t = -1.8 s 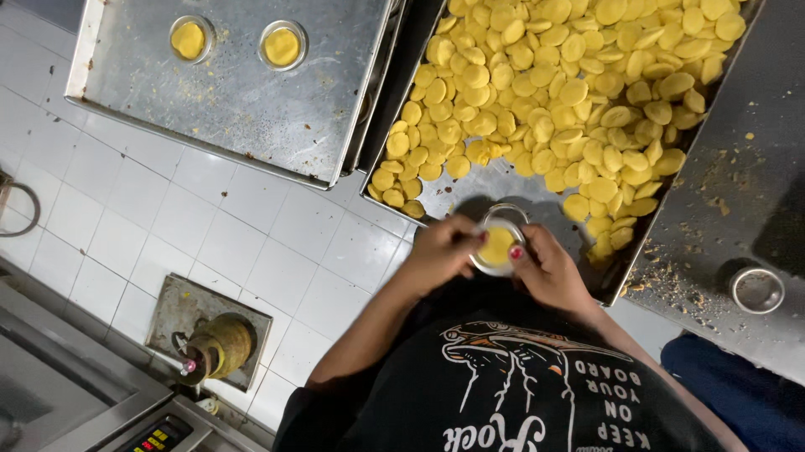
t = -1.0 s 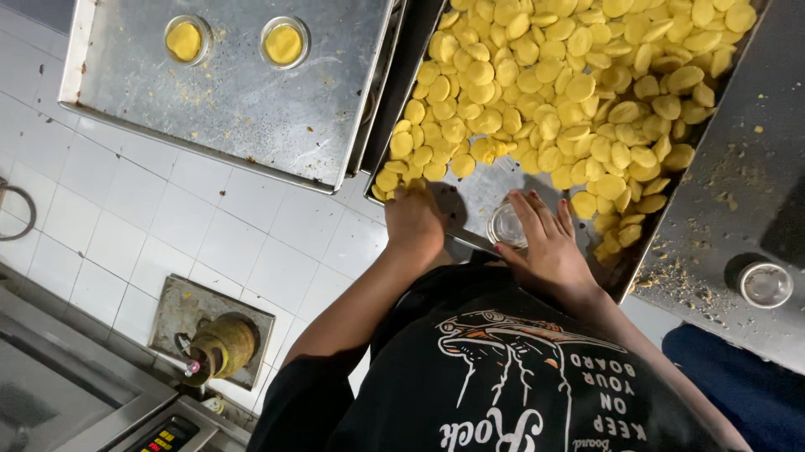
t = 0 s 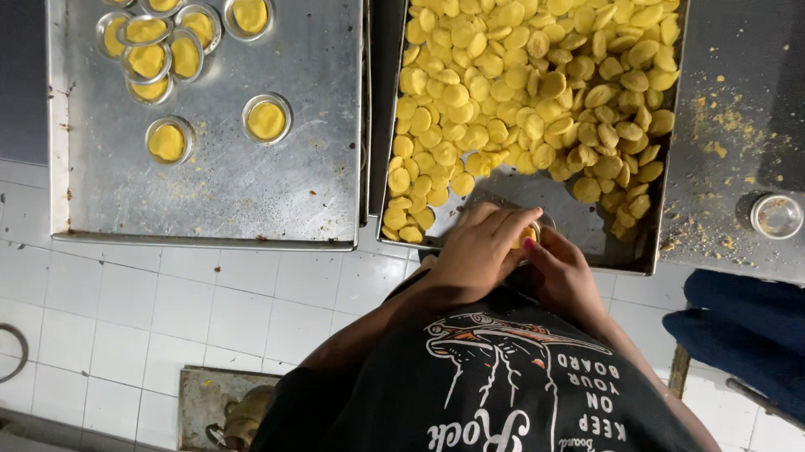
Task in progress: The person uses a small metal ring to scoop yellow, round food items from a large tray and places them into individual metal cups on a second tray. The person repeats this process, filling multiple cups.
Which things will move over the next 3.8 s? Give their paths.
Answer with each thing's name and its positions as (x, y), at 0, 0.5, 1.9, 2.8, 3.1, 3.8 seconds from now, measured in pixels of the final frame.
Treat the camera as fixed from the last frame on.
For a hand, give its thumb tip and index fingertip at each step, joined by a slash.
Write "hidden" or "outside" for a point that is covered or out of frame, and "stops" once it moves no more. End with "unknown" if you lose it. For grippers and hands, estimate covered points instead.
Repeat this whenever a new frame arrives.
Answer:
small metal cup: (528, 236) (497, 252) hidden (257, 53) stops
small metal cup: hidden hidden (527, 226) (520, 223) (506, 227) (437, 184)
yellow dough disc: (528, 235) (497, 253) hidden (255, 54) stops
yellow dough disc: hidden hidden hidden (519, 222) (506, 225) (436, 184)
left hand: (519, 251)/(539, 211) (504, 251)/(500, 227) (449, 224)/(444, 215) (514, 228)/(506, 215) (500, 229)/(487, 205) (419, 183)/(420, 184)
right hand: (527, 240)/(522, 239) (511, 249)/(504, 251) (518, 256)/(530, 207) (540, 215)/(530, 202) (511, 226)/(518, 205) (530, 216)/(536, 191)

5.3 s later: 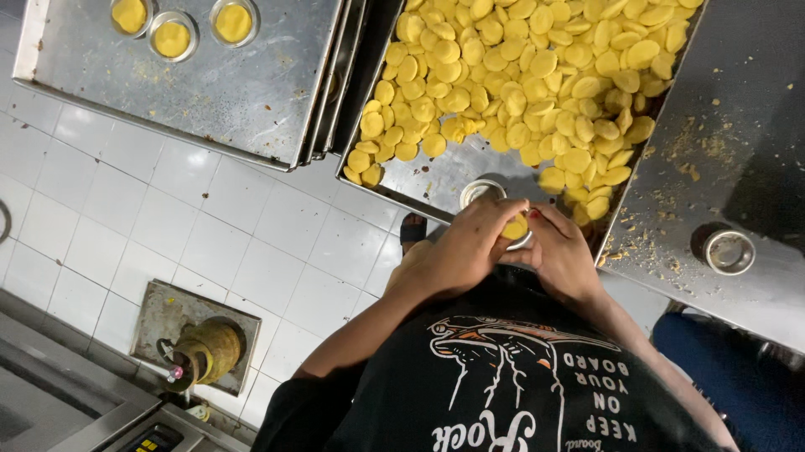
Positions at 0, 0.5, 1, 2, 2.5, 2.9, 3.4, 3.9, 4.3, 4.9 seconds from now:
small metal cup: (513, 229) (478, 220) (367, 126) outside stops
small metal cup: hidden hidden (477, 195) (523, 235) (491, 213) (507, 232) (497, 236) (225, 58) (127, 47) (127, 47)
small metal cup: hidden hidden hidden hidden hidden hidden hidden (477, 192) (480, 195) (525, 233)
yellow dough disc: (513, 227) (482, 220) (374, 132) outside stops
yellow dough disc: hidden hidden hidden (402, 150) (494, 213) (506, 232) (498, 237) (224, 61) (126, 47) (126, 47)
left hand: (512, 236)/(525, 207) (475, 219)/(467, 205) (342, 109)/(343, 112) (394, 147)/(392, 132) (488, 215)/(488, 205) (493, 232)/(492, 220) (488, 220)/(478, 231) (266, 72)/(287, 73) (435, 129)/(427, 110) (418, 133)/(416, 137)
right hand: (529, 212)/(516, 206) (483, 216)/(485, 198) (490, 190)/(497, 171) (532, 244)/(533, 253) (512, 207)/(501, 209) (516, 230)/(509, 220) (495, 229)/(496, 226) (455, 205)/(489, 164) (482, 205)/(496, 180) (535, 242)/(532, 240)

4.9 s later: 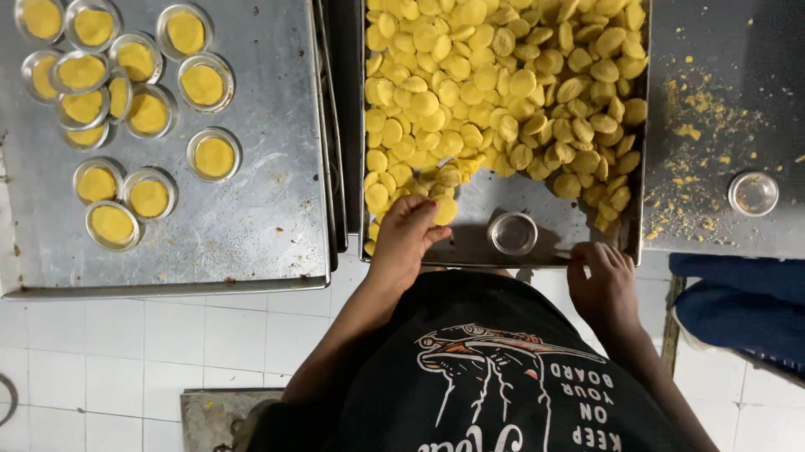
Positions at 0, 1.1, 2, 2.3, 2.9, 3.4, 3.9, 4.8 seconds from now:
small metal cup: (569, 256) (548, 264) (196, 204) stops
stack of small metal cups: (512, 234) (512, 234) (512, 234) (512, 234) (512, 234) (512, 234) (512, 236) (527, 255)
yellow dough disc: (443, 210) (545, 259) (194, 206) stops
yellow dough disc: hidden hidden hidden (451, 186) (483, 214) (455, 205) (476, 211) (526, 270)
left hand: (436, 202)/(432, 204) (551, 264)/(538, 257) (453, 204)/(448, 178) (452, 192)/(445, 176) (489, 231)/(482, 194) (460, 215)/(447, 188) (485, 225)/(469, 198) (541, 249)/(533, 235)
right hand: (576, 257)/(574, 257) (560, 262)/(544, 241) (494, 264)/(503, 209) (543, 252)/(546, 252) (548, 212)/(555, 200) (527, 220)/(531, 202) (505, 264)/(507, 218) (545, 273)/(527, 217)

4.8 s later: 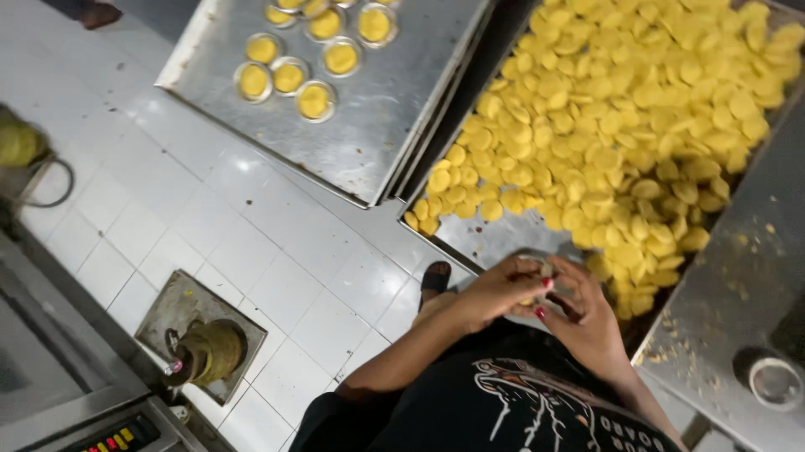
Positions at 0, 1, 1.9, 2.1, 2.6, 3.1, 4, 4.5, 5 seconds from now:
small metal cup: (538, 284) (552, 285) (561, 272) (577, 281) (556, 255) (541, 264) (511, 260) (494, 269) (383, 89)
yellow dough disc: (528, 299) (526, 292) (508, 252) (503, 250) (518, 234) (541, 266) (511, 259) (496, 268) (381, 89)
left hand: (551, 284)/(551, 277) (547, 287)/(551, 273) (524, 271)/(527, 257) (512, 258)/(522, 247) (518, 244)/(518, 214) (536, 265)/(539, 250) (509, 257)/(502, 236) (486, 259)/(487, 247) (373, 113)/(389, 109)
right hand: (542, 311)/(554, 258) (549, 312)/(562, 262) (556, 292)/(585, 252) (559, 290)/(594, 258) (573, 262)/(570, 254) (553, 270)/(552, 254) (516, 266)/(526, 254) (489, 281)/(515, 266) (540, 263)/(568, 242)

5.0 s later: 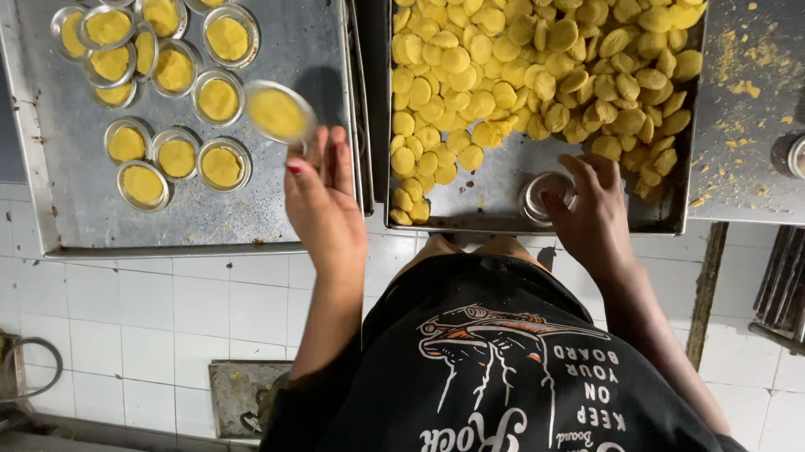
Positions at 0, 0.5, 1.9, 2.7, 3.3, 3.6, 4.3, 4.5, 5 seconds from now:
small metal cup: (279, 112) (180, 77) stops
small metal cup: (548, 197) (595, 204) (596, 224) (180, 129) stops
small metal cup: hidden hidden hidden (540, 201) (563, 201) (592, 212) (579, 222) (596, 227) (562, 235)
yellow dough disc: (277, 113) (179, 79) stops
yellow dough disc: hidden hidden (587, 221) (181, 129) stops
yellow dough disc: hidden hidden hidden hidden (432, 204) (483, 205) (574, 221) (590, 225) (560, 232)
left hand: (290, 160)/(302, 135) (425, 205)/(410, 183) (604, 234)/(575, 217) (341, 193)/(339, 178) (442, 215)/(423, 204) (492, 217)/(485, 203) (597, 223)/(564, 189) (587, 220)/(586, 213) (577, 262)/(561, 235)
right hand: (548, 191)/(565, 155) (613, 192)/(619, 181) (596, 214)/(588, 194) (543, 203)/(537, 174) (580, 193)/(578, 187) (621, 207)/(616, 203) (608, 224)/(588, 201) (607, 226)/(603, 205) (598, 205)/(575, 211)

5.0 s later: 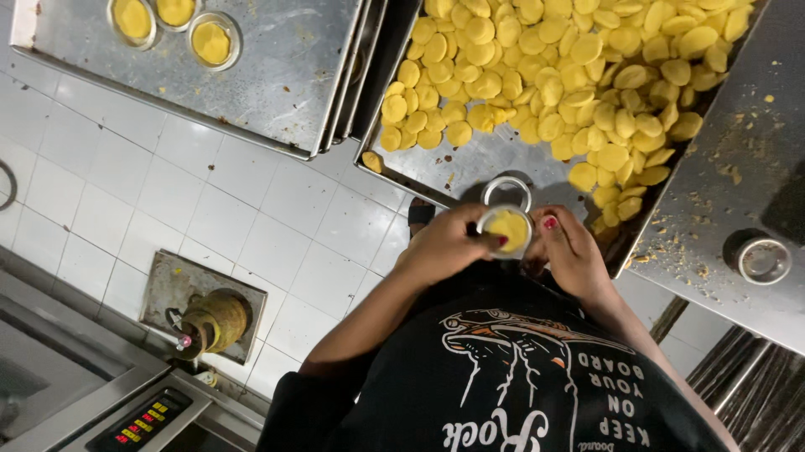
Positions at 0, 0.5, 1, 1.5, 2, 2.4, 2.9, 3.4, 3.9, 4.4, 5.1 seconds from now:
small metal cup: (506, 231) (494, 65) outside outside outside stops
small metal cup: hidden hidden hidden hidden hidden (526, 206) (522, 210) (573, 227) (553, 203) (546, 213) (477, 208)
stack of small metal cups: (507, 197) (507, 197) (502, 198) (502, 200) (506, 198) (533, 213) (522, 216) (508, 199) stops
yellow dough disc: (507, 231) (497, 69) outside outside outside stops
yellow dough disc: (372, 161) (372, 161) (372, 161) (372, 161) (372, 161) (372, 161) (372, 161) (384, 150) (395, 140) (401, 162) (475, 206)
left hand: (504, 256)/(503, 228) (400, 122)/(404, 93) outside outside (418, 163)/(431, 143) (521, 210)/(521, 187) (513, 201)/(514, 188) (385, 164)/(380, 138) (389, 171)/(380, 157) (412, 172)/(409, 165) (468, 205)/(473, 190)
right hand: (549, 217)/(528, 216) (480, 209)/(508, 167) (492, 215)/(527, 177) (493, 218)/(521, 171) (503, 211)/(533, 160) (512, 228)/(539, 172) (530, 237)/(550, 190) (586, 229)/(582, 205) (555, 212)/(565, 184) (550, 230)/(546, 199) (480, 215)/(487, 186)

